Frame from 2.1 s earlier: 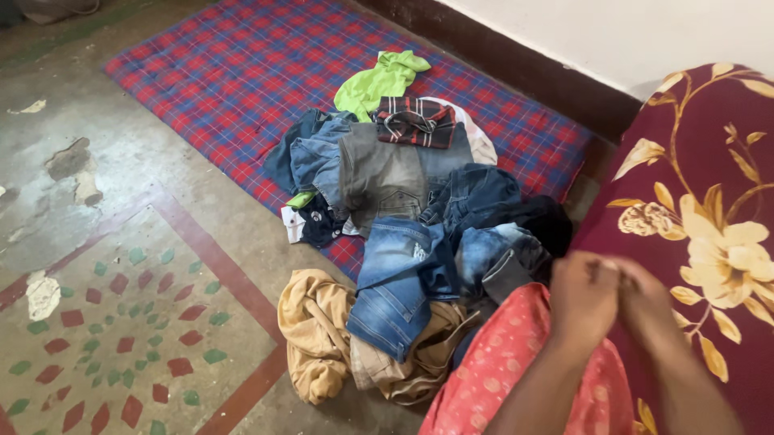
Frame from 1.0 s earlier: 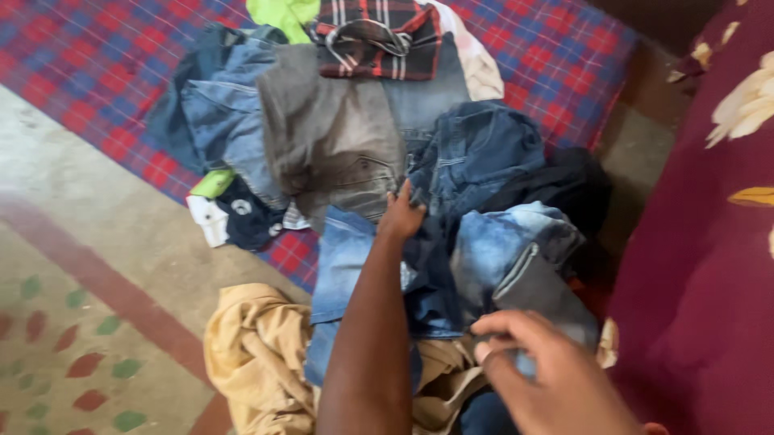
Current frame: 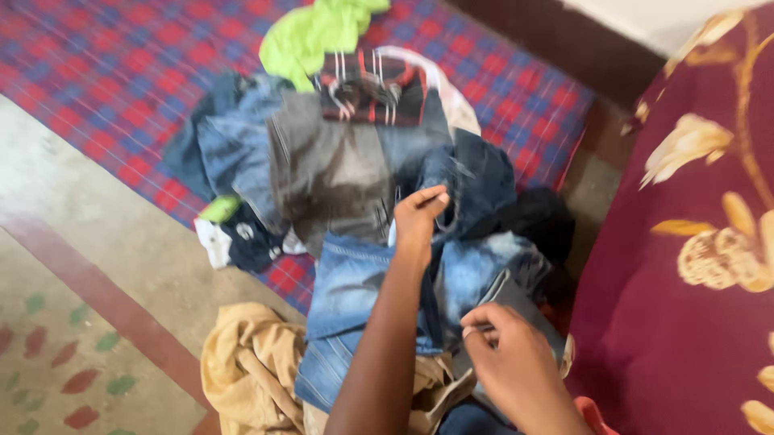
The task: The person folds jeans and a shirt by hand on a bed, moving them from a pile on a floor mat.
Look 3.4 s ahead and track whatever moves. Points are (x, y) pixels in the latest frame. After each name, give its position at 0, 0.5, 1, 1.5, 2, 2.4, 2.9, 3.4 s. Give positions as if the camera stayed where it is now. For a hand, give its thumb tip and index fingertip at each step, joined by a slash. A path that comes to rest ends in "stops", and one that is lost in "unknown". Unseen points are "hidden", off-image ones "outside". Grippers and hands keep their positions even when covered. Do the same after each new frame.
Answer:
dark blue jeans: (466, 191) (677, 381) hidden hidden hidden hidden hidden hidden
left hand: (447, 202)/(447, 193) (754, 106)/outside unknown
right hand: (468, 333)/(468, 324) (670, 293)/(750, 213) unknown

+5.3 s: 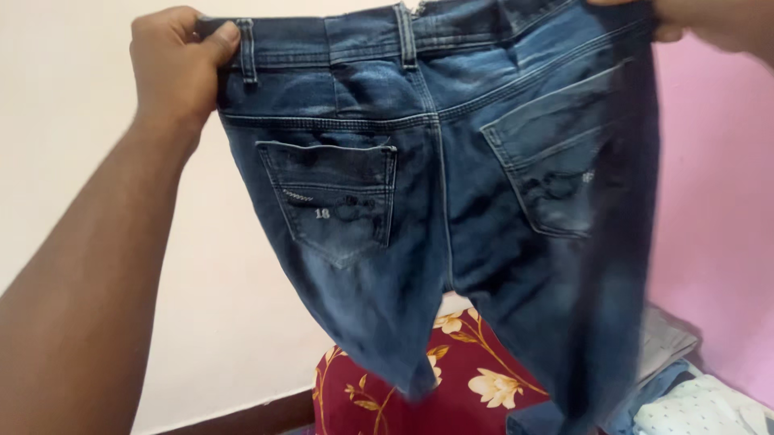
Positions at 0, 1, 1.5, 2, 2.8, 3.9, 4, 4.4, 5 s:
dark blue jeans: (447, 205) outside outside outside outside stops
left hand: (233, 34)/(223, 56) outside outside outside outside outside outside outside outside
right hand: outside/(605, 2) outside/(571, 425) outside outside outside outside outside outside outside

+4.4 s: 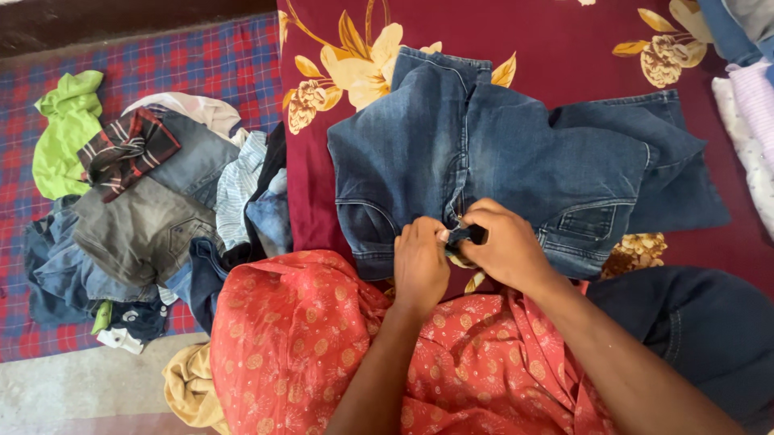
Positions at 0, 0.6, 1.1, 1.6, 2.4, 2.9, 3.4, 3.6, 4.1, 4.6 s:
left hand: (444, 231)/(442, 232) (457, 239)/(457, 232) (453, 225)/(448, 225) (451, 222)/(445, 226) (443, 230)/(451, 226) (449, 232)/(453, 229) (447, 241)/(453, 231) (449, 241)/(453, 233) (458, 240)/(456, 237) (459, 230)/(464, 224)
right hand: (465, 242)/(467, 223) (478, 239)/(471, 227) (463, 247)/(467, 227) (465, 246)/(472, 224) (471, 242)/(465, 228) (469, 236)/(468, 231) (475, 231)/(466, 224) stops

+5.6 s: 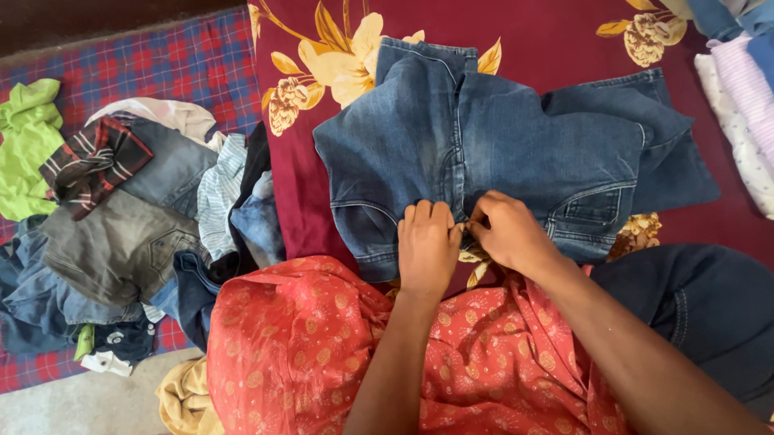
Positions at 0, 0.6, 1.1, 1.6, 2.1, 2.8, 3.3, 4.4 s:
left hand: (458, 225)/(449, 222) (458, 225)/(447, 224) (463, 225)/(448, 223) (461, 221)/(445, 225) (460, 223)/(443, 229) (436, 236)/(431, 238) (426, 239)/(419, 244) (457, 252)/(443, 239)
right hand: (470, 226)/(477, 219) (467, 225)/(476, 217) (470, 243)/(489, 220) (466, 239)/(490, 227) (468, 244)/(486, 228) (480, 245)/(475, 235) (476, 250)/(472, 239) (466, 258)/(472, 249)

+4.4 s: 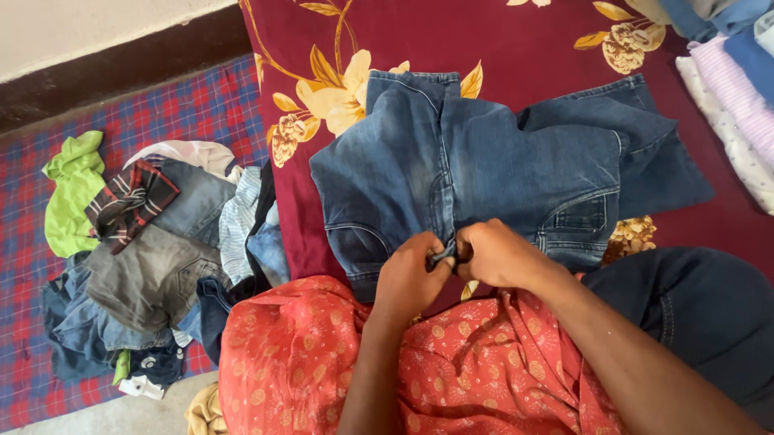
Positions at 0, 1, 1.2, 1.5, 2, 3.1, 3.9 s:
dark blue jeans: (467, 172) (468, 180) (467, 182) (466, 186) (469, 193) (472, 205) (481, 204)
left hand: (448, 261)/(434, 249) (448, 281)/(435, 280) (460, 278)/(439, 275) (459, 281)/(440, 274) (460, 298)/(447, 279) (472, 311)/(468, 304) (486, 330)/(480, 329)
right hand: (458, 267)/(465, 258) (458, 263)/(460, 257) (457, 258)/(458, 252) (458, 263)/(459, 256) (462, 264)/(456, 251) (465, 256)/(465, 249) (470, 243)/(472, 236)

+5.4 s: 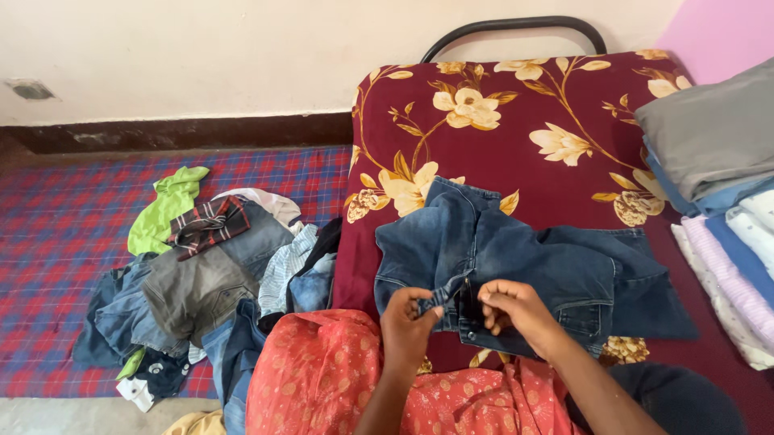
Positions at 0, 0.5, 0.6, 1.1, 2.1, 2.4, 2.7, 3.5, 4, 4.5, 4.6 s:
dark blue jeans: (496, 266) (488, 254) (488, 254) (488, 254) (489, 250) (490, 248) (492, 253) (493, 262) stops
left hand: (438, 310)/(429, 298) (462, 304)/(457, 291) (466, 304)/(462, 294) (459, 317)/(459, 319) (462, 316)/(452, 313) (468, 330)/(462, 318) (467, 330)/(460, 320) (460, 261)/(465, 245) stops
right hand: (485, 296)/(481, 302) (467, 297)/(463, 302) (467, 300)/(464, 306) (463, 323)/(467, 328) (471, 287)/(468, 272) (467, 283)/(463, 271) (468, 282)/(462, 276) (464, 283)/(470, 281) (463, 279)/(464, 273) (466, 280)/(470, 279) (466, 280)/(470, 279)

